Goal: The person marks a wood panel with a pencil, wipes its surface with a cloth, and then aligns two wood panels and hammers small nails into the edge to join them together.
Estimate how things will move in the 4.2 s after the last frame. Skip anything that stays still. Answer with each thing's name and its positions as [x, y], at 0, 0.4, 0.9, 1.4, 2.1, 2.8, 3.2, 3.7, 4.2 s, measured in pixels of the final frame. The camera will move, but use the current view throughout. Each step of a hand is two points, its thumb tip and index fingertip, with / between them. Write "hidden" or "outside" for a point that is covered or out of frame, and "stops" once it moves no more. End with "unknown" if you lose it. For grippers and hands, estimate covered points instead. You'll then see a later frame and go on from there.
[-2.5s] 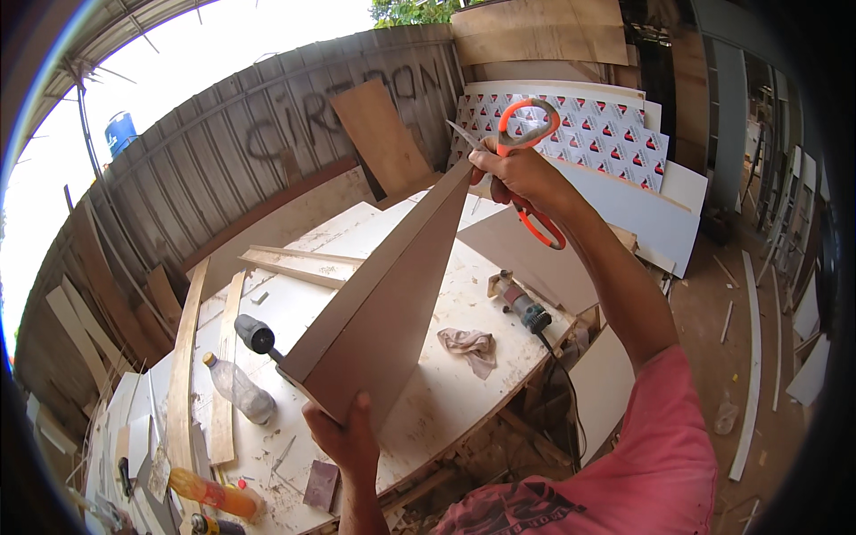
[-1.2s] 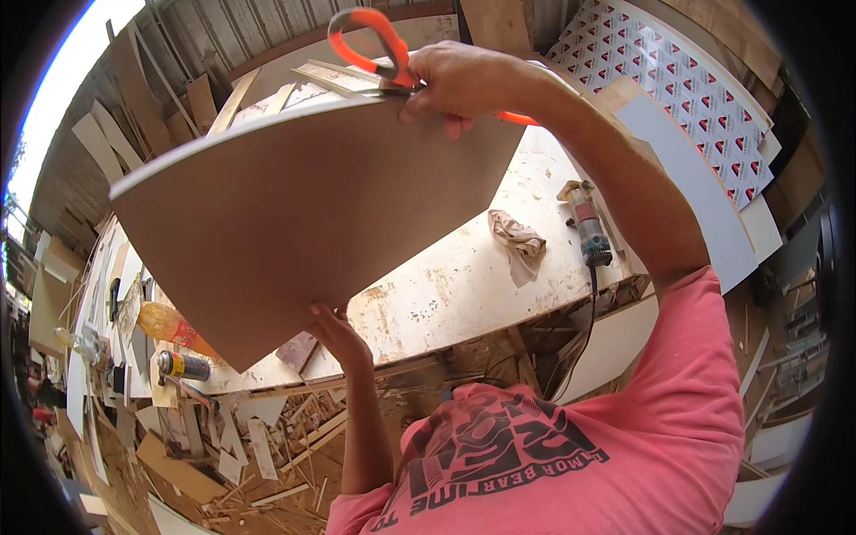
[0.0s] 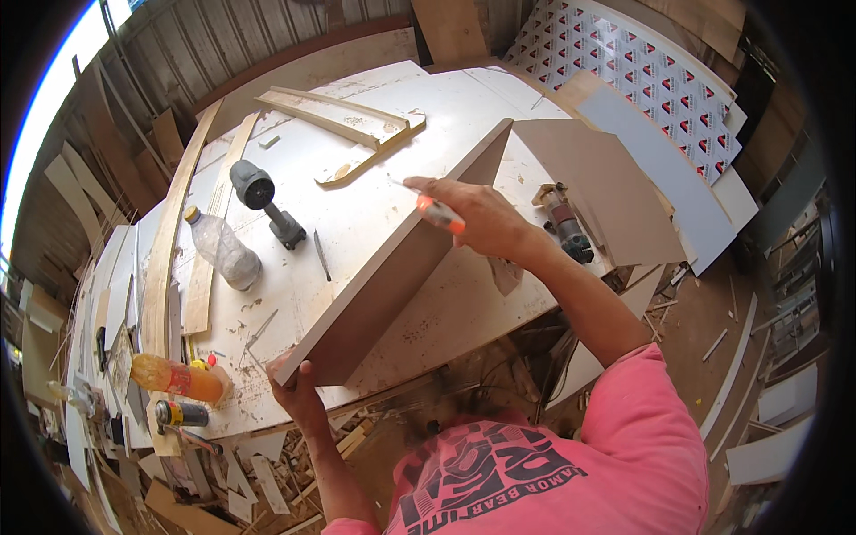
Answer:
brown laminated wood panel: [385, 274] [406, 260] [412, 263] [409, 259] [411, 258] [395, 271] [381, 277] [375, 276] [363, 287]
orange-handled scissors: [435, 210] [540, 133] [526, 126] [497, 150] [492, 157] [409, 295] [369, 337] [338, 399] [326, 433]
left hand: [307, 361]/[294, 354] [300, 368]/[292, 364] [294, 380]/[289, 374] [295, 382]/[290, 375] [310, 381]/[298, 374] [321, 367]/[310, 366] [334, 361]/[315, 356] [340, 364]/[321, 351] [337, 363]/[322, 350]
right hand: [436, 207]/[421, 183] [526, 135]/[529, 145] [521, 131]/[523, 138] [498, 155]/[499, 159] [488, 176]/[477, 158] [415, 274]/[391, 243] [375, 321]/[354, 283] [338, 377]/[316, 334] [327, 414]/[301, 366]

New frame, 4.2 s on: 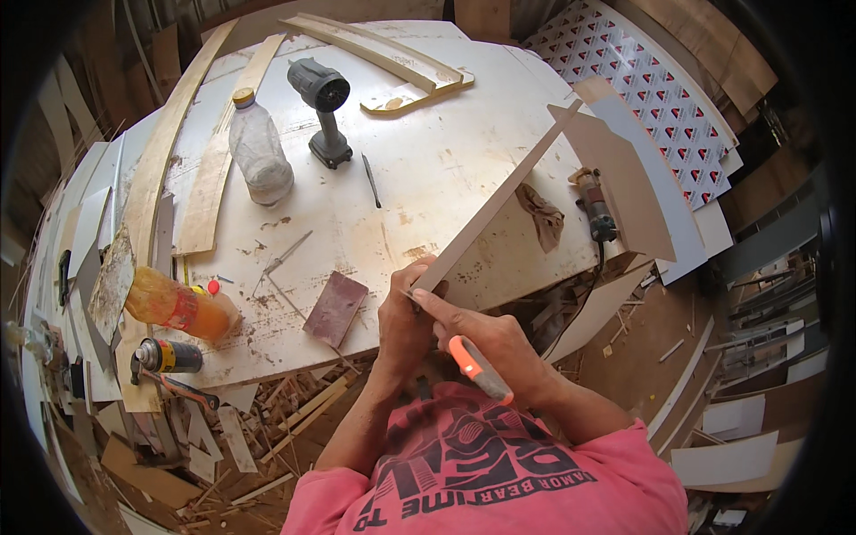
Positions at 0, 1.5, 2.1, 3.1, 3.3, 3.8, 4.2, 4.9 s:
orange-handled scissors: [471, 361] [286, 331] [297, 311] stops
pale pink cloth rag: [542, 215] [542, 215] [536, 210] [494, 175] [418, 260] [497, 170] [563, 122] [527, 139]
left hand: [439, 287]/[425, 270] [390, 273]/[408, 239] [390, 253]/[383, 246] [434, 285]/[412, 276] [429, 294]/[407, 284] [434, 287]/[413, 277] [422, 298]/[405, 289] [350, 325]/[386, 284]
right hand: [451, 342]/[433, 282] [317, 336]/[304, 303] [534, 216]/[539, 196] [502, 193]/[495, 181] [466, 261]/[454, 251] [530, 183]/[520, 170] [574, 119]/[566, 110] [538, 141]/[526, 128]

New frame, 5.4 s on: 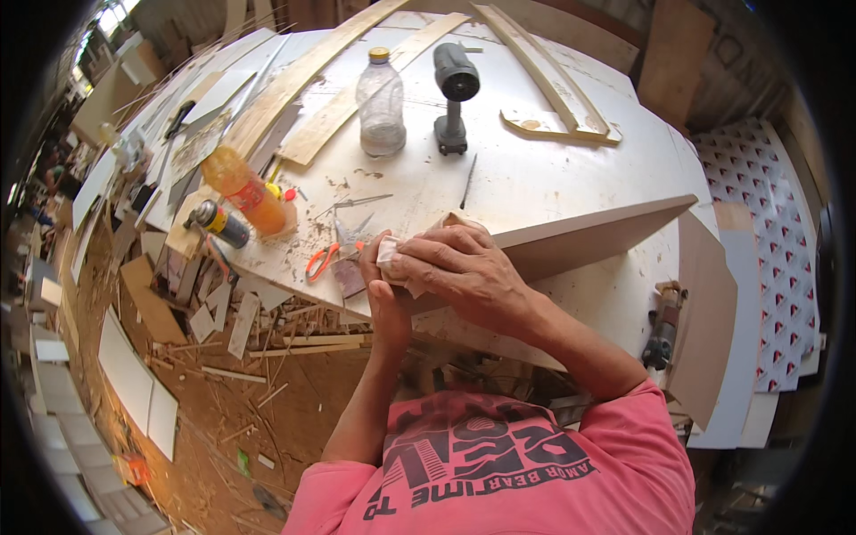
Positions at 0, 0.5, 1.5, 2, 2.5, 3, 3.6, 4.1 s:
brown laminated wood panel: [542, 251] [525, 230] [528, 291] [507, 301] [515, 301] [525, 288] stops
pale pink cloth rag: [408, 257] [659, 220] [504, 282] [627, 242] [585, 301] [549, 327] [468, 265] [469, 282]
left hand: [363, 277]/[386, 234] [388, 208]/[391, 218] [374, 300]/[387, 304] [371, 307]/[379, 307] [381, 326]/[393, 318] [391, 334]/[418, 323] [403, 322]/[444, 305] [405, 314]/[454, 308]
right hand: [433, 287]/[405, 258] [660, 216]/[657, 205] [472, 308]/[455, 285] [607, 243]/[609, 223] [577, 312]/[584, 302] [526, 337]/[531, 325] [404, 272]/[401, 250] [429, 282]/[426, 257]

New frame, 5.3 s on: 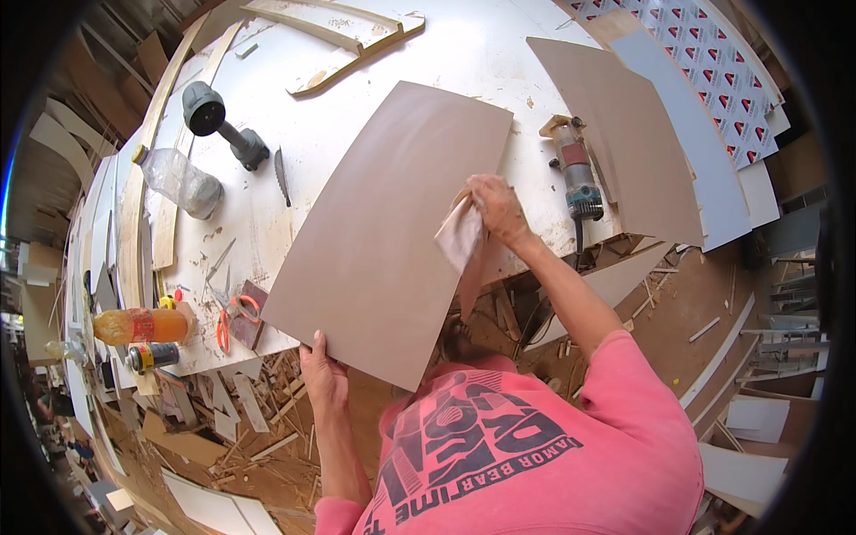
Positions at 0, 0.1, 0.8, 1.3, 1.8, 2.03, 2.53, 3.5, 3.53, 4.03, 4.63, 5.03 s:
brown laminated wood panel: [391, 230] [394, 226] [384, 221] [390, 227] [398, 231] [412, 201] [597, 276] [583, 507] [581, 509] outside outside outside
pale pink cloth rag: [464, 238] [494, 188] [517, 164] stops
left hand: [318, 331]/[313, 319] [311, 329]/[307, 317] [266, 333]/[273, 320] [290, 356]/[303, 346] [308, 355]/[318, 346] [298, 355]/[305, 337] [308, 334]/[338, 320] [593, 417]/[622, 402] [599, 410]/[630, 401] [637, 512]/[646, 488] outside outside
right hand: [478, 196]/[474, 184] [513, 152]/[511, 143] [490, 174]/[485, 164] [492, 153]/[478, 157] [470, 165]/[470, 162] [513, 174]/[513, 163] [666, 384]/[660, 341] outside/[584, 529] outside/[581, 532] outside outside outside

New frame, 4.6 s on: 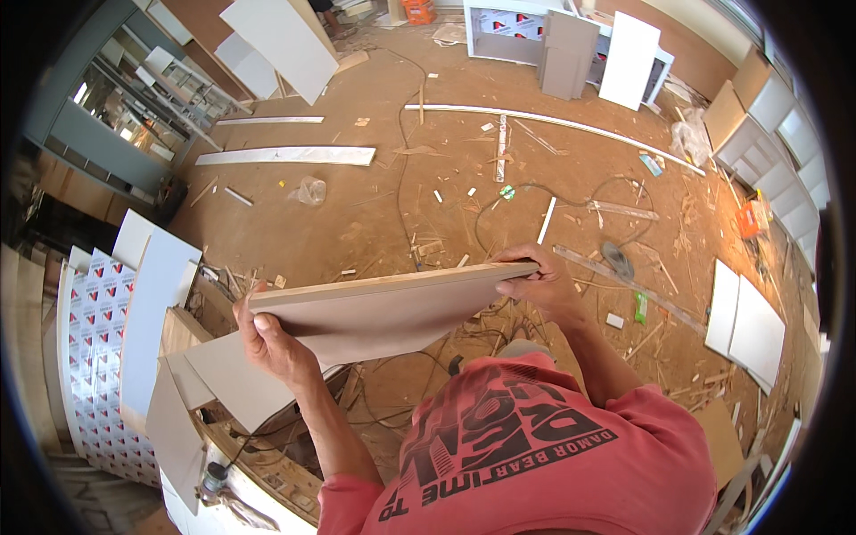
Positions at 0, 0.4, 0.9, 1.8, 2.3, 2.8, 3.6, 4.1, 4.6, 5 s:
brown laminated wood panel: [388, 310] [475, 226] [534, 157] [534, 64] [550, 53] [562, 50] [558, 71] [559, 71] [559, 63] [561, 62]
left hand: [259, 315]/[266, 289] [386, 153]/[376, 143] [495, 69]/[485, 57] [518, 7]/[517, 5] [527, 13]/[524, 12] [503, 51]/[502, 55] [473, 73]/[473, 79] [515, 39]/[513, 46] [510, 36]/[507, 42] outside
right hand: [497, 291]/[492, 260] [606, 200]/[577, 169] [608, 124]/[581, 93] [569, 48]/[564, 42] [570, 26]/[569, 23] [569, 24]/[572, 23] [564, 48]/[562, 47] [565, 47]/[563, 45] [563, 38]/[562, 35] [536, 54]/[534, 56]

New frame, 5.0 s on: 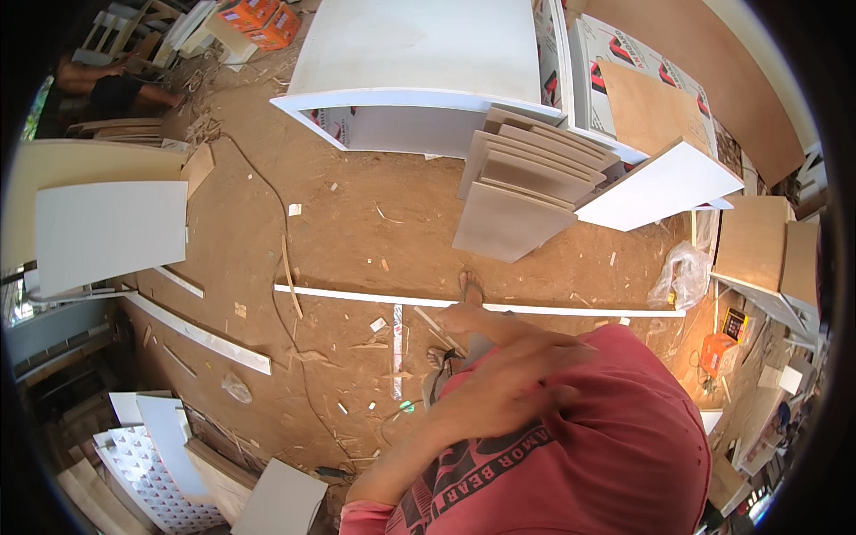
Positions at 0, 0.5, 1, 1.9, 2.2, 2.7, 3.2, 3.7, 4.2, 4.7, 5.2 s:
left hand: [571, 388]/[583, 354] outside outside outside outside outside outside outside outside outside outside
right hand: [438, 308]/[436, 303] [407, 374]/[407, 368] [380, 433]/[379, 428] [360, 460]/[359, 454] [348, 465]/[346, 460] [366, 518]/[366, 514] outside/[361, 532] [336, 519]/[335, 515] outside outside outside

